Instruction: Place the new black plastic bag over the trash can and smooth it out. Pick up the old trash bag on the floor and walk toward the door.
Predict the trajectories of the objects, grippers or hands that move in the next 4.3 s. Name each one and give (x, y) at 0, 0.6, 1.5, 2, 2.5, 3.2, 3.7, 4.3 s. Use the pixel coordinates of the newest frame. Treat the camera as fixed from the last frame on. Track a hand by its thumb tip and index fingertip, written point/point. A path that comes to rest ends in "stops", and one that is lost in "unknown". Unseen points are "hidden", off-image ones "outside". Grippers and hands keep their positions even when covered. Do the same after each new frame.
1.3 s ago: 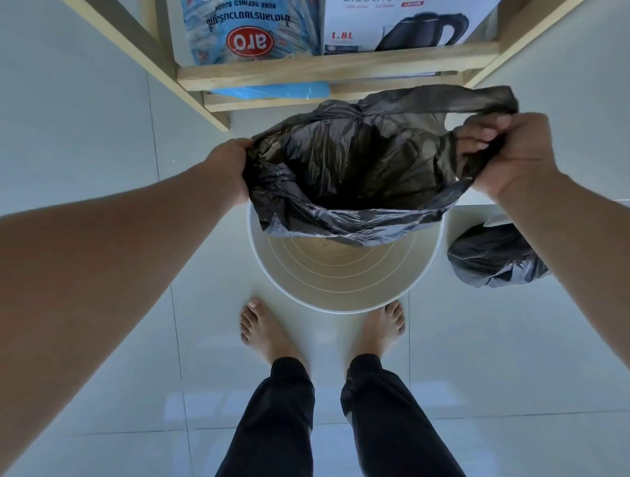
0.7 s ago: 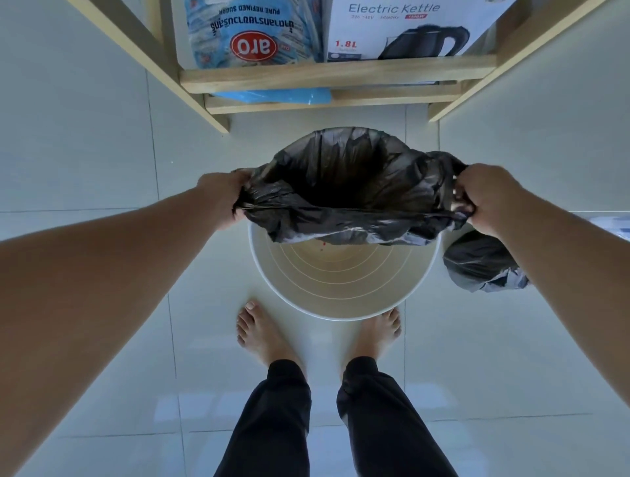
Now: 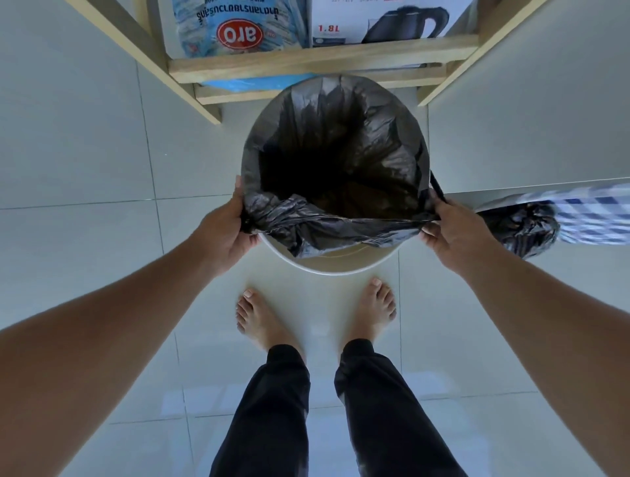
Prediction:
new black plastic bag: (337, 165) (339, 193) (343, 161) (346, 167) (339, 169) (398, 142) (417, 137) (417, 137)
round white trash can: (337, 187) (339, 207) (342, 170) (346, 172) (339, 173) (397, 147) (413, 143) (413, 143)
left hand: (242, 179)/(269, 193) (263, 234)/(280, 240) (285, 230)/(294, 219) (297, 263)/(303, 246) (238, 203)/(259, 202) (323, 142)/(317, 152) (395, 164)/(387, 178) (499, 244)/(500, 243)
right hand: (426, 193)/(423, 197) (440, 230)/(434, 232) (422, 227)/(406, 229) (414, 242)/(401, 235) (454, 176)/(431, 193) (498, 122)/(487, 152) (528, 242)/(510, 239) (565, 309)/(573, 288)

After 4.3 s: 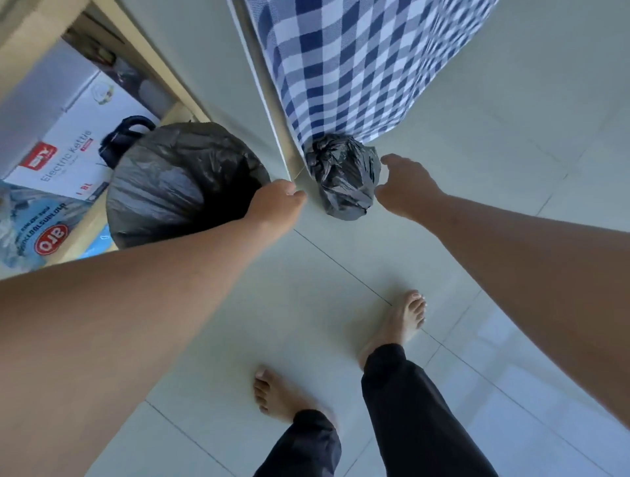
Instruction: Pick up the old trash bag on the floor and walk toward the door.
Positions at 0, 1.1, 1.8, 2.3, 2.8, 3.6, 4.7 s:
tied full black trash bag: (344, 175) (474, 179) hidden hidden hidden hidden outside
left hand: (296, 196)/(285, 198) (455, 103)/(451, 122) unknown
right hand: (385, 186)/(383, 166) (573, 181)/(547, 183) unknown

